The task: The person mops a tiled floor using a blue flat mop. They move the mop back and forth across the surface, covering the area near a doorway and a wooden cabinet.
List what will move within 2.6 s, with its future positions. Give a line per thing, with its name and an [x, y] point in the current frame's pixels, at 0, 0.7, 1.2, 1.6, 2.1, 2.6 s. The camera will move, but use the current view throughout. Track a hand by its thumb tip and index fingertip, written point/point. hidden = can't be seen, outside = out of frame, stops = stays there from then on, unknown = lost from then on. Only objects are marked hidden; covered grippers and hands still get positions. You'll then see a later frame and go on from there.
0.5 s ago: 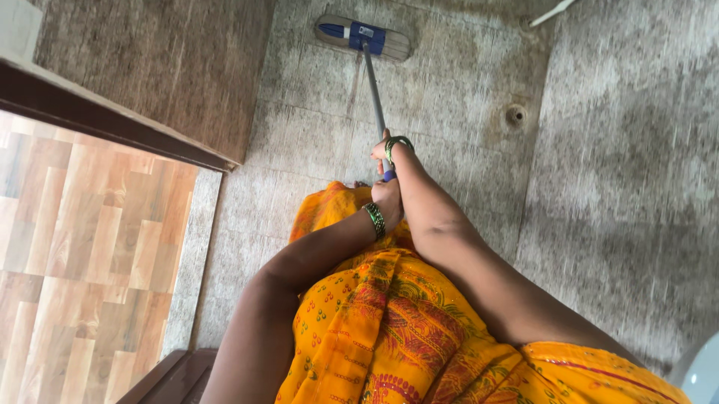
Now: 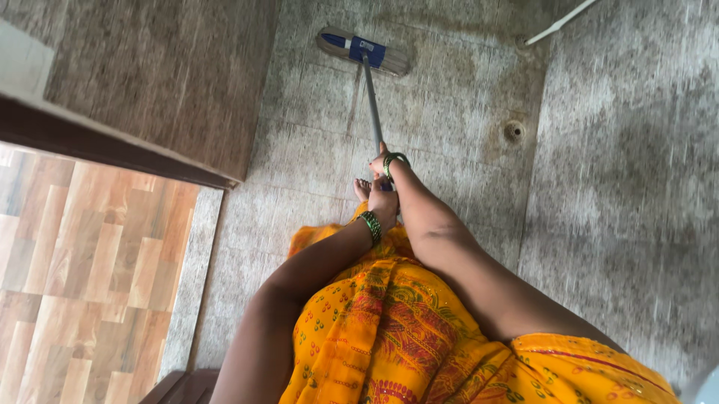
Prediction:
blue flat mop with gray handle: [368, 76] outside outside [363, 56] [362, 43] outside
left hand: [371, 185]/[364, 173] [406, 98]/[387, 80] [391, 137]/[370, 117] [379, 172]/[369, 157] [383, 153]/[366, 137] [394, 81]/[376, 60]
right hand: [371, 167]/[385, 140] [378, 77]/[389, 58] [363, 110]/[381, 80] [355, 153]/[372, 119] [356, 137]/[373, 106] [364, 61]/[378, 37]

